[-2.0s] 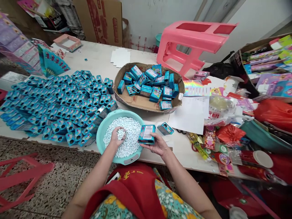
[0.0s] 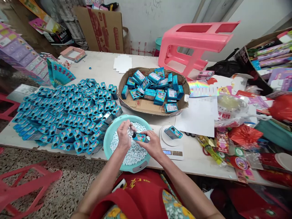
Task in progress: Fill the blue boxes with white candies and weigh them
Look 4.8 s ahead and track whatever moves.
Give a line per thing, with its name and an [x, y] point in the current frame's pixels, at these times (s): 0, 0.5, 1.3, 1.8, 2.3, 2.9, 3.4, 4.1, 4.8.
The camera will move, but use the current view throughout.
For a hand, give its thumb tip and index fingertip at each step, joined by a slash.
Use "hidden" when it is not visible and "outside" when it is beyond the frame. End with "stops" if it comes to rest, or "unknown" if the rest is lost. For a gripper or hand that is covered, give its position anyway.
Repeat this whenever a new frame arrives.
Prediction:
blue candy box: [140, 138] [141, 137] [151, 140] [139, 144] [137, 142] [137, 142] [138, 139] [159, 130] [156, 125]
left hand: [129, 121]/[131, 127] [134, 123]/[135, 125] [141, 143]/[139, 143] [124, 130]/[125, 133] [127, 126]/[127, 133] [128, 125]/[128, 129] [129, 123]/[130, 127] [140, 132]/[138, 133] [126, 126]/[130, 129]
right hand: [138, 141]/[140, 135] [139, 141]/[141, 134] [152, 145]/[155, 137] [137, 147]/[139, 140] [136, 146]/[138, 140] [136, 145]/[139, 139] [138, 143]/[139, 137] [160, 133]/[163, 128] [176, 131]/[183, 124]

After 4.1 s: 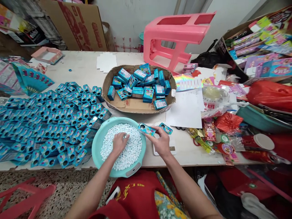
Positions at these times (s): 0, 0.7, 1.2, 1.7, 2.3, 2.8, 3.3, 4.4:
blue candy box: [147, 130] [145, 124] [145, 124] [145, 124] [145, 124] [146, 124] [145, 126] [128, 144]
blue candy box: [166, 128] [165, 129] [153, 135] [133, 143] [167, 131] stops
left hand: [129, 135]/[127, 136] [113, 130]/[117, 133] [119, 129]/[120, 134] [116, 127]/[117, 133] [135, 145]/[131, 142] [121, 134]/[123, 137] unknown
right hand: [148, 134]/[151, 128] [164, 128]/[170, 121] [152, 140]/[154, 132] [130, 149]/[132, 139] [167, 133]/[170, 129] [146, 125]/[147, 122] [144, 129]/[147, 122] [127, 150]/[129, 140]

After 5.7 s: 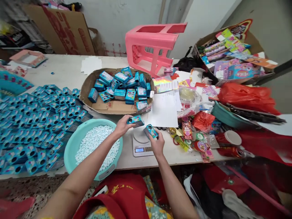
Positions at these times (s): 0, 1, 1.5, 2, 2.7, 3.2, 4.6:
blue candy box: [151, 132] [146, 130] [146, 130] [146, 130] [146, 130] [146, 130] [115, 139]
blue candy box: [136, 121] [111, 144] [95, 131] [75, 95] hidden hidden hidden
left hand: [136, 125]/[135, 119] [87, 135]/[92, 135] [80, 133]/[82, 124] [75, 96]/[68, 91] [98, 131]/[99, 127] [104, 139]/[105, 140] [96, 144]/[98, 138]
right hand: [151, 135]/[155, 130] [102, 151]/[107, 143] [95, 137]/[102, 125] [127, 141]/[132, 137] [147, 138]/[151, 137] [149, 134]/[154, 131] [108, 144]/[110, 137]

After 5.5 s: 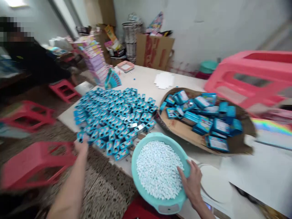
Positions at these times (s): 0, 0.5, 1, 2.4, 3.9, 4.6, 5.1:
blue candy box: [203, 125] [203, 125] [202, 126] [197, 185] [177, 174] [172, 173] [186, 184]
right hand: [179, 167]/[187, 159] [205, 122]/[214, 120] [200, 126]/[209, 125] [211, 191]/[211, 183] [183, 187]/[186, 177] [173, 181]/[178, 174] [194, 197]/[200, 187]

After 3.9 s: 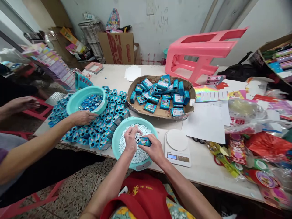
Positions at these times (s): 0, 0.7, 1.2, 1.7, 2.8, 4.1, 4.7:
blue candy box: [144, 142] [141, 143] [149, 145] [146, 142] [143, 141] [177, 134] [180, 137]
left hand: [137, 127]/[138, 132] [134, 125]/[137, 132] [147, 130]/[145, 130] [139, 133]/[137, 135] [138, 124]/[136, 125] [146, 137]/[145, 134] [146, 138]/[144, 138]
right hand: [140, 145]/[142, 138] [135, 145]/[138, 139] [145, 147]/[150, 140] [143, 144]/[147, 138] [140, 142]/[143, 136] [175, 136]/[180, 132] [198, 157]/[201, 156]

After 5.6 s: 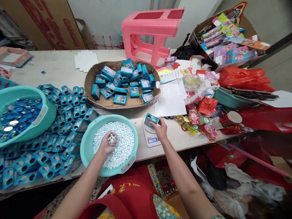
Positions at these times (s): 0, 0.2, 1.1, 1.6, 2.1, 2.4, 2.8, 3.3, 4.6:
blue candy box: [152, 120] [138, 127] [155, 124] [155, 122] [155, 122] [154, 122] [136, 130] [124, 135] [67, 74]
left hand: [113, 131]/[114, 134] [108, 123]/[109, 131] [118, 135]/[117, 131] [117, 131]/[116, 130] [114, 131]/[114, 131] [119, 143]/[118, 144] [110, 135]/[111, 137] [114, 134]/[119, 132] [67, 77]/[54, 68]
right hand: [151, 123]/[155, 118] [137, 131]/[141, 124] [153, 126]/[157, 122] [172, 130]/[173, 128] [163, 125]/[165, 122] [154, 124]/[158, 119] [136, 134]/[139, 127] [119, 139]/[122, 131] [141, 127]/[143, 122]

